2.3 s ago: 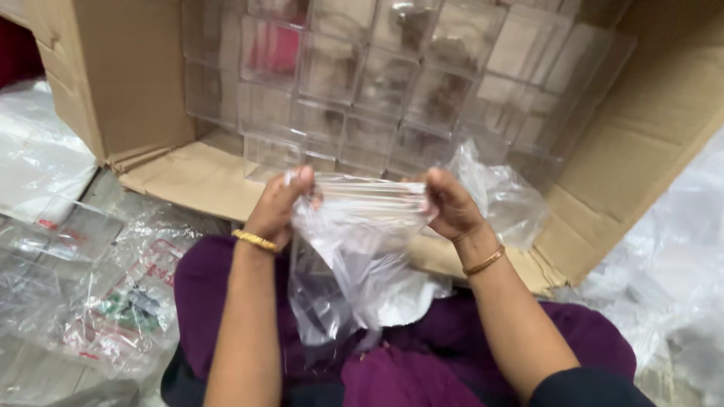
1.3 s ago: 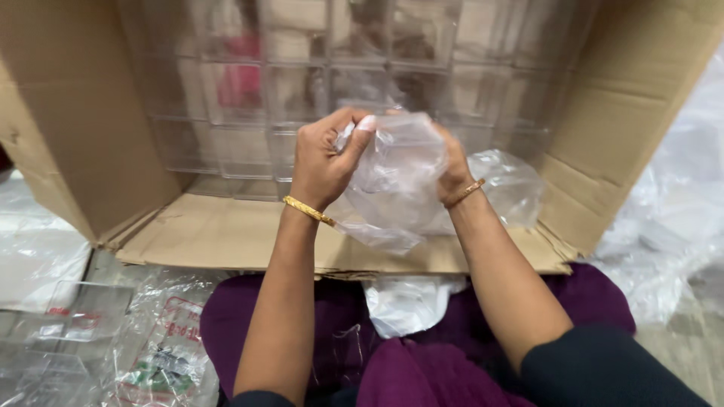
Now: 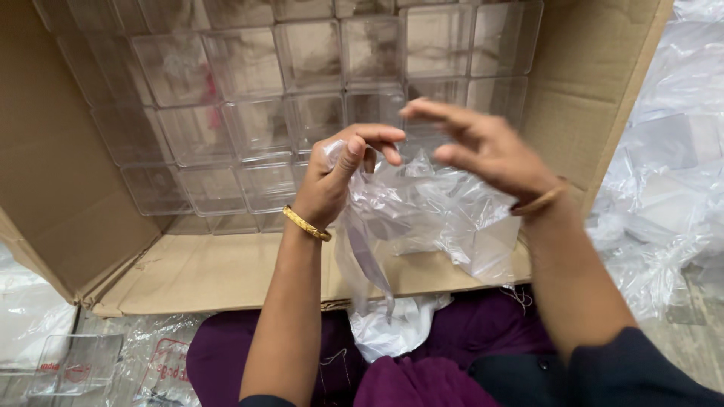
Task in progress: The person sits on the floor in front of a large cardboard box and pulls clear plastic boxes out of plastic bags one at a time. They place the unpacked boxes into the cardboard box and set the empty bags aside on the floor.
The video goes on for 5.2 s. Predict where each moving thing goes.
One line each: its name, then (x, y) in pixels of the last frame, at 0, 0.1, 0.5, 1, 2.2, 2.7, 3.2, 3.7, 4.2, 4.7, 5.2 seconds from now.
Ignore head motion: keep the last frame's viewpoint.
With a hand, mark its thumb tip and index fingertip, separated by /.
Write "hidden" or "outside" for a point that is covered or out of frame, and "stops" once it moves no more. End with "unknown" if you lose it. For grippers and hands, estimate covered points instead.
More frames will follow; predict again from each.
bunch of thin clear plastic bags: (368, 215) (365, 210) (365, 192) (408, 177) (435, 125) (415, 191) (325, 192) (310, 191) (356, 199) (373, 179) (361, 178)
clear plastic box: (438, 43) (438, 43) (438, 43) (438, 43) (462, 70) (419, 134) (357, 239) (377, 207) hidden hidden hidden
left hand: (360, 142)/(396, 136) (355, 148)/(385, 125) (360, 144)/(366, 129) (385, 104)/(396, 128) (427, 24)/(434, 36) (374, 37)/(372, 61) (366, 92)/(359, 64) (309, 105)/(345, 98) (334, 143)/(342, 104) (339, 118)/(343, 102) (342, 115)/(351, 108)
right hand: (440, 158)/(420, 118) (396, 178)/(377, 138) (405, 139)/(398, 132) (455, 95)/(442, 96) (503, 44)/(476, 36) (484, 60)/(412, 72) (369, 171)/(355, 187) (386, 169)/(387, 161) (386, 138)/(380, 135) (413, 103)/(404, 95) (393, 111)/(382, 108)

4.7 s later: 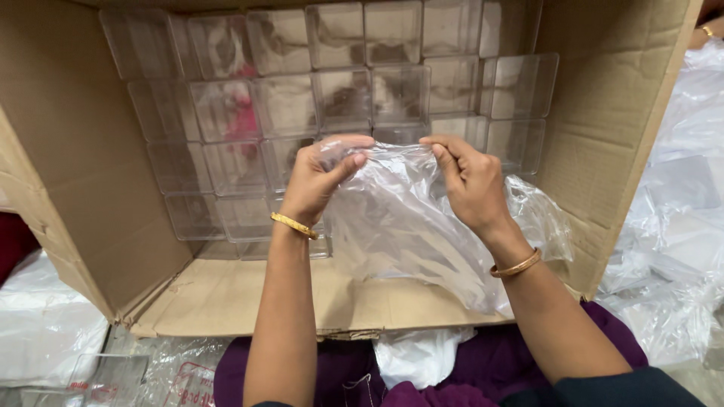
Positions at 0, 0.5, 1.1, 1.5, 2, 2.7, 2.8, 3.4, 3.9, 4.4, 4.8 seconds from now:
bunch of thin clear plastic bags: (396, 215) (384, 214) (402, 213) (405, 215) (410, 143) (410, 174) (410, 167) (381, 221) (340, 194) (345, 190) (330, 169)
clear plastic box: (400, 97) (400, 97) (400, 97) (400, 97) (409, 96) (414, 123) (417, 118) (404, 207) (395, 264) stops
left hand: (366, 158)/(369, 143) (369, 156)/(376, 149) (372, 155)/(380, 151) (357, 130)/(358, 150) (365, 92)/(377, 67) (376, 100)/(368, 101) (378, 100)/(372, 107) (392, 86)/(380, 87) (333, 155)/(331, 132) (320, 127)/(341, 113) (271, 93)/(310, 102)
right hand: (436, 146)/(426, 138) (416, 152)/(405, 149) (435, 138)/(430, 131) (492, 134)/(476, 141) (452, 74)/(439, 60) (444, 103)/(434, 103) (452, 94)/(444, 95) (418, 147)/(370, 152) (401, 221)/(397, 228) (380, 174)/(375, 114) (368, 221)/(369, 213)

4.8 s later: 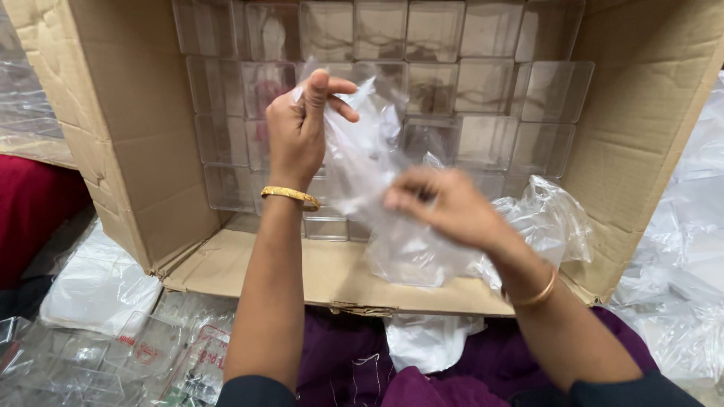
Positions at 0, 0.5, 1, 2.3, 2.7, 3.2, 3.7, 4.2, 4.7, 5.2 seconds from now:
bunch of thin clear plastic bags: (362, 153) (406, 151) (418, 145) (530, 153) (543, 129) (503, 166) (279, 148) (331, 218) (370, 204) (372, 208)
clear plastic box: (555, 92) (555, 92) (555, 92) (534, 108) (536, 85) (521, 110) (339, 197) hidden hidden hidden
left hand: (318, 74)/(350, 89) (355, 95)/(380, 97) (385, 118)/(391, 102) (498, 83)/(490, 74) (499, 47)/(508, 52) (476, 36)/(446, 77) (292, 98)/(289, 88) (332, 103)/(371, 120) (365, 136)/(364, 119) (353, 130)/(356, 156)
right hand: (392, 207)/(393, 200) (400, 128)/(400, 120) (429, 120)/(423, 120) (573, 99)/(575, 95) (575, 66)/(559, 63) (542, 70)/(508, 60) (358, 154)/(354, 160) (403, 109)/(388, 106) (401, 140)/(400, 132) (409, 148)/(405, 161)

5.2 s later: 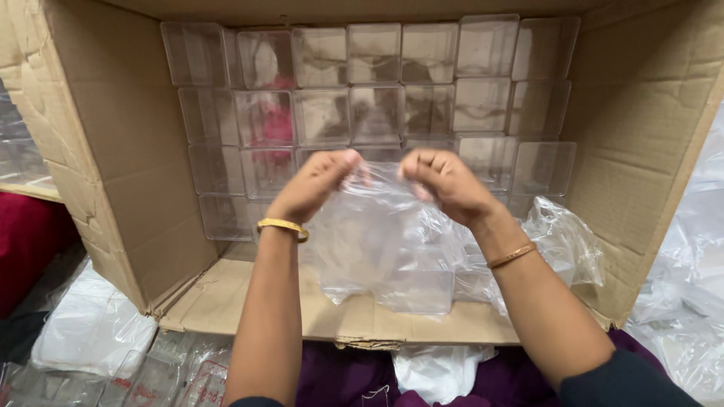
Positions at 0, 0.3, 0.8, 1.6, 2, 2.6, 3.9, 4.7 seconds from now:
bunch of thin clear plastic bags: (373, 232) (369, 193) (350, 162) (366, 155) (339, 228) (370, 193) (450, 206) (475, 191)
clear plastic box: (374, 114) (374, 114) (381, 120) (399, 150) (399, 270) (451, 311) stops
clear plastic box: (486, 162) (486, 162) (486, 162) (486, 162) (486, 162) (486, 162) (470, 178) (493, 163)
left hand: (351, 154)/(355, 180) (351, 132)/(341, 145) (365, 104)/(362, 111) (364, 104)/(362, 109) (398, 126)/(387, 107) (401, 123)/(433, 123) (423, 160)/(413, 160) (457, 131)/(455, 145)
right hand: (408, 169)/(405, 182) (460, 125)/(453, 126) (430, 111)/(415, 94) (440, 105)/(396, 110) (407, 208)/(385, 194) (418, 203)/(423, 132) (503, 159)/(497, 155) (539, 142)/(534, 135)

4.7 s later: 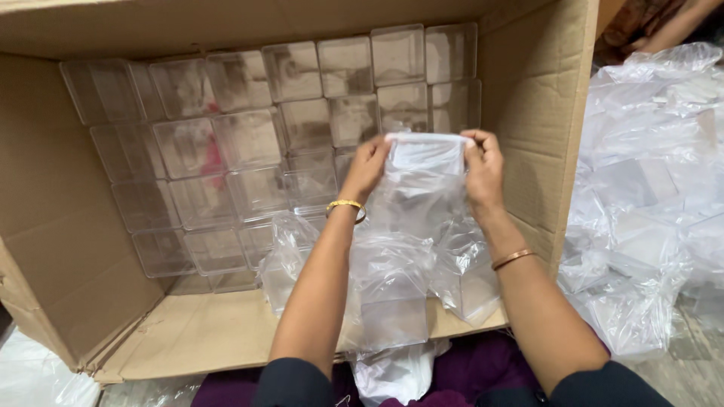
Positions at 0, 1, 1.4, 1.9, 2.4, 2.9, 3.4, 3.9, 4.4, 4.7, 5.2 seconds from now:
bunch of thin clear plastic bags: (419, 192) (309, 310) (340, 278) (340, 282) (349, 291) (346, 289) (344, 287) (326, 276) (315, 268) (310, 255) (311, 261)
clear plastic box in a bag: (469, 277) (469, 277) (469, 277) (469, 277) (469, 277) (469, 277) (465, 303) (450, 345) hidden (452, 376) hidden
clear plastic box: hidden hidden hidden hidden hidden hidden hidden (429, 263) (447, 212) (451, 205) (465, 193)
clear plastic box: hidden hidden hidden hidden (407, 312) (407, 312) (406, 307) (379, 297) (381, 290) (388, 287) (384, 292)
clear plastic box: (391, 314) (391, 314) (391, 314) (391, 314) (405, 324) (404, 326) (402, 327) (370, 327) (363, 324) (367, 316) (360, 350)
clear plastic box: (428, 164) (312, 358) (339, 316) (340, 319) (341, 328) (338, 332) (337, 332) (314, 320) (285, 282) (284, 267) (280, 274)
left hand: (393, 137)/(395, 150) (307, 226)/(314, 224) (326, 233)/(324, 231) (361, 259)/(358, 208) (358, 264)/(359, 247) (353, 266)/(357, 250) (349, 259)/(354, 245) (320, 243)/(320, 223) (368, 233)/(376, 213) (397, 233)/(396, 219) (427, 238)/(430, 227)
right hand: (467, 139)/(463, 132) (323, 308)/(307, 318) (370, 273)/(380, 260) (371, 256)/(368, 232) (429, 243)/(438, 209) (426, 255)/(415, 214) (429, 243)/(433, 229) (431, 219)/(428, 206) (380, 255)/(365, 212) (379, 234)/(374, 222) (405, 225)/(403, 219)

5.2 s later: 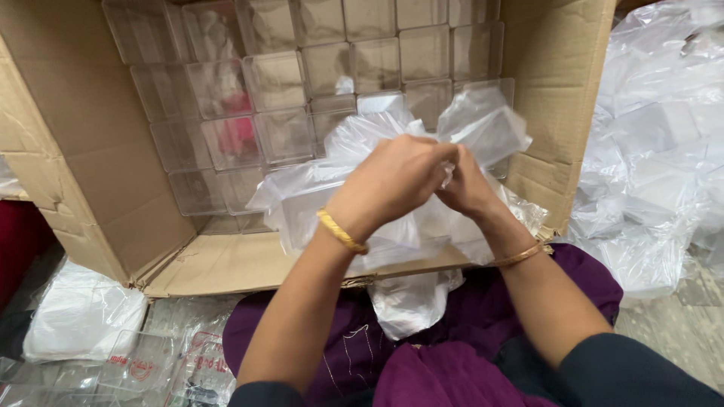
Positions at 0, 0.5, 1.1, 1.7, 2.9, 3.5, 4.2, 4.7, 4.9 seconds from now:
bunch of thin clear plastic bags: (334, 198) (561, 186) (713, 250) (709, 275) (666, 216) (658, 201) hidden hidden hidden
clear plastic box in a bag: (498, 232) (593, 290) outside outside outside outside hidden hidden hidden
clear plastic box: (402, 232) (620, 212) outside (713, 290) outside outside hidden hidden hidden
clear plastic box: (390, 232) (583, 222) (711, 262) (671, 273) hidden hidden hidden hidden hidden
clear plastic box: (305, 209) (478, 214) (669, 232) (654, 254) (664, 208) (662, 189) (633, 198) hidden hidden
left hand: (447, 169)/(449, 158) (330, 132)/(335, 131) (532, 226)/(521, 197) (618, 311)/(610, 250) (597, 253)/(597, 206) (588, 235)/(594, 191) (517, 168)/(545, 149) (347, 226)/(330, 196) (358, 226)/(338, 192)
right hand: (422, 169)/(421, 165) (680, 111)/(660, 119) outside outside (719, 202)/(719, 210) (706, 169)/(718, 172) (672, 125)/(722, 90) (447, 218)/(451, 184) (458, 215)/(459, 186)

